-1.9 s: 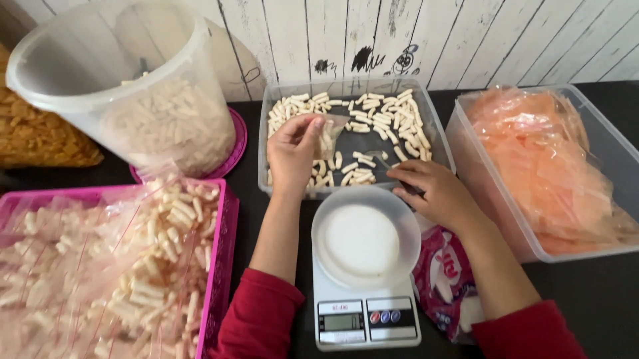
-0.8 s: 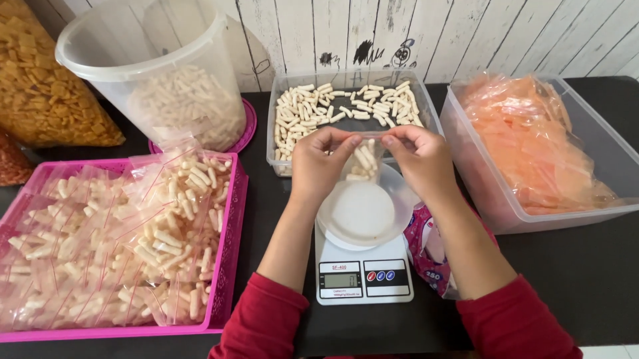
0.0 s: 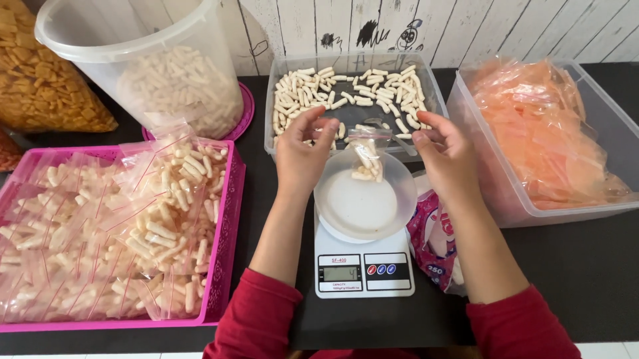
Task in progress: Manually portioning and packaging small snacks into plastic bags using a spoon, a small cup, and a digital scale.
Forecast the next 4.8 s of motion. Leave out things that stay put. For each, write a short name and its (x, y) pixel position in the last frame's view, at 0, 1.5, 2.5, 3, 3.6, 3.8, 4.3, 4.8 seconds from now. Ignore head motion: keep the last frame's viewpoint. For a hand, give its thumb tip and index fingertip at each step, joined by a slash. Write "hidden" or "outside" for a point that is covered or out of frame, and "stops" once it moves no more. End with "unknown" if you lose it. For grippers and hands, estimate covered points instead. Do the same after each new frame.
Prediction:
small clear zip bag of white snacks: (366, 157) (160, 256) hidden hidden hidden hidden hidden (149, 265)
small clear zip bag with red seal: hidden hidden hidden hidden (575, 173) (581, 152) (465, 119) (356, 109)
left hand: (336, 123)/(322, 108) (130, 271)/(108, 241) (497, 161)/(495, 126) (557, 171)/(563, 154) (592, 134)/(568, 160) (567, 134)/(567, 140) (457, 119)/(448, 114) (379, 130)/(368, 63)
right hand: (416, 134)/(422, 110) (145, 247)/(148, 240) (494, 153)/(501, 144) (547, 191)/(557, 183) (593, 171)/(584, 163) (597, 158)/(598, 149) (484, 110)/(503, 89) (370, 100)/(357, 91)

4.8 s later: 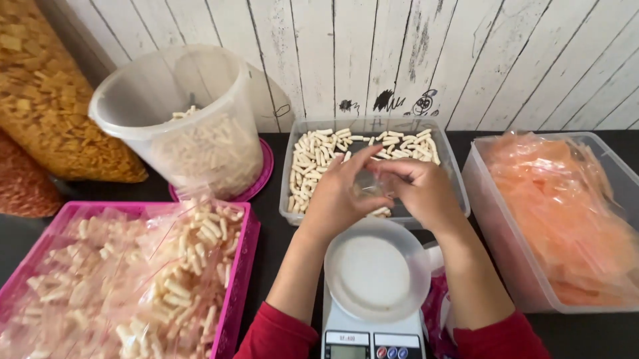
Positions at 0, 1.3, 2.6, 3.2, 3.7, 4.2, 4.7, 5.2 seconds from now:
metal spoon: hidden (360, 155) (406, 148) (417, 143) (392, 189) (416, 156) (378, 155) (387, 161)
small clear zip bag with red seal: (369, 184) (312, 156) (346, 167) (337, 161) (338, 161) (343, 167) (343, 171) (334, 167)
left hand: (391, 205)/(382, 145) (331, 156)/(312, 139) (364, 187)/(349, 152) (352, 168)/(338, 145) (358, 170)/(339, 146) (362, 181)/(346, 152) (366, 182)/(351, 151) (357, 172)/(338, 145)
right hand: (384, 176)/(371, 168) (375, 142)/(370, 148) (442, 123)/(431, 135) (449, 128)/(441, 133) (396, 168)/(395, 178) (453, 130)/(445, 141) (395, 142)/(392, 147) (410, 148)/(406, 151)

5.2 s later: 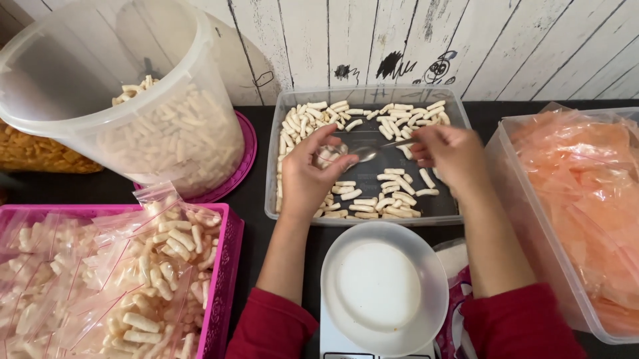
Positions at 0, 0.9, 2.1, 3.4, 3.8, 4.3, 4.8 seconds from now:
metal spoon: (394, 145) (422, 141) (415, 116) (399, 140) (383, 140) (383, 148) (407, 145)
small clear zip bag with red seal: (330, 157) (328, 154) (327, 153) (342, 160) (333, 158) (334, 159) (330, 182)
left hand: (359, 161)/(335, 128) (359, 158)/(335, 125) (353, 158)/(323, 115) (361, 168)/(343, 119) (352, 161)/(332, 117) (350, 164)/(334, 119) (317, 155)/(340, 138)
right hand: (424, 130)/(419, 133) (464, 111)/(456, 122) (471, 99)/(458, 105) (431, 114)/(420, 125) (435, 131)/(422, 135) (427, 145)/(414, 144) (445, 143)/(435, 139)

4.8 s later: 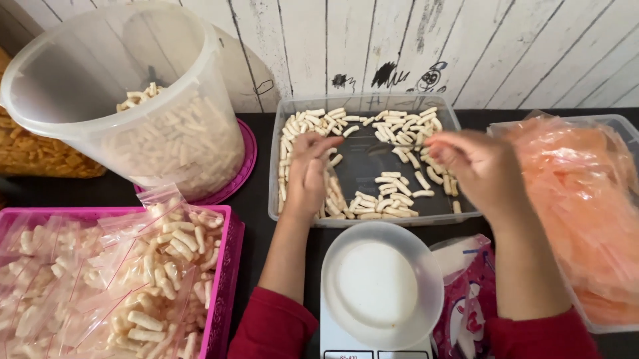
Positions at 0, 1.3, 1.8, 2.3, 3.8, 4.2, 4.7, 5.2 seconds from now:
small clear zip bag with red seal: (332, 184) (381, 232) (404, 267) (421, 272) (477, 272) (473, 269) (449, 263) (463, 267)
left hand: (319, 158)/(340, 142) (390, 209)/(385, 184) (353, 257)/(343, 228) (357, 358)/(360, 352) outside/(413, 358) outside outside outside
right hand: (440, 145)/(431, 142) (397, 215)/(400, 201) (432, 251)/(435, 240) (459, 252)/(455, 244) (517, 252)/(512, 246) (511, 249)/(508, 245) (482, 244)/(480, 237) (500, 248)/(496, 239)

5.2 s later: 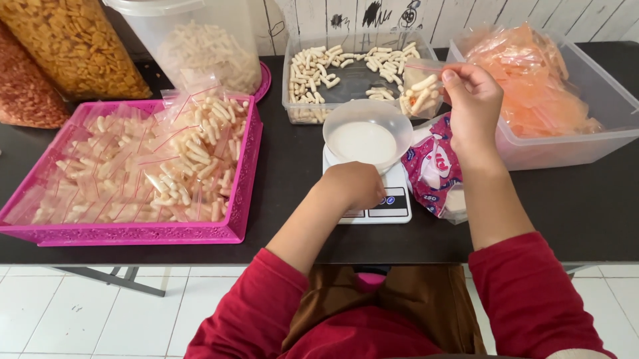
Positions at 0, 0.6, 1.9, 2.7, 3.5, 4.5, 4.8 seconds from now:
small clear zip bag with red seal: (422, 89) (416, 90) (428, 89) (420, 89) (362, 104) (363, 107) (359, 85)
left hand: (376, 193)/(369, 204) (368, 201)/(361, 207) (380, 200)/(381, 201) (379, 92)/(380, 81) (358, 75)/(332, 49) (364, 88)/(357, 85) (355, 75)/(355, 76)
right hand: (447, 73)/(444, 69) (440, 74)/(438, 72) (452, 72)/(450, 69) (444, 70)/(445, 65) (380, 79)/(405, 49) (395, 63)/(403, 47) (368, 85)/(372, 60)

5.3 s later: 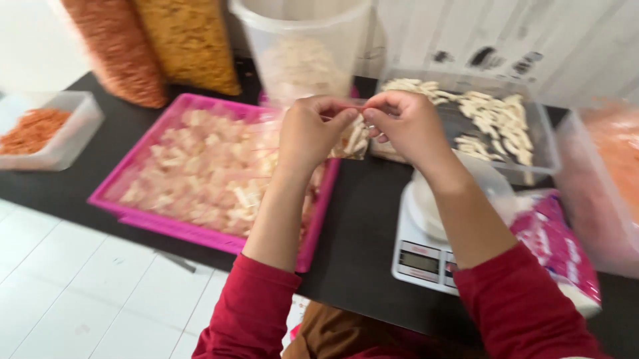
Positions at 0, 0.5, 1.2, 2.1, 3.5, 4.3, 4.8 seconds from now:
small clear zip bag with red seal: (349, 132) (241, 131) hidden hidden hidden hidden hidden
small empty clear zip bag: hidden hidden hidden hidden (450, 99) (460, 111) (450, 107)
left hand: (357, 114)/(355, 107) (245, 106)/(243, 91) (358, 78)/(352, 47) outside (453, 111)/(437, 113) (469, 137)/(466, 86) (465, 118)/(459, 96)
right hand: (367, 113)/(365, 106) (241, 123)/(249, 113) (370, 103)/(372, 94) outside (460, 99)/(459, 96) (473, 112)/(456, 107) (487, 160)/(495, 154)

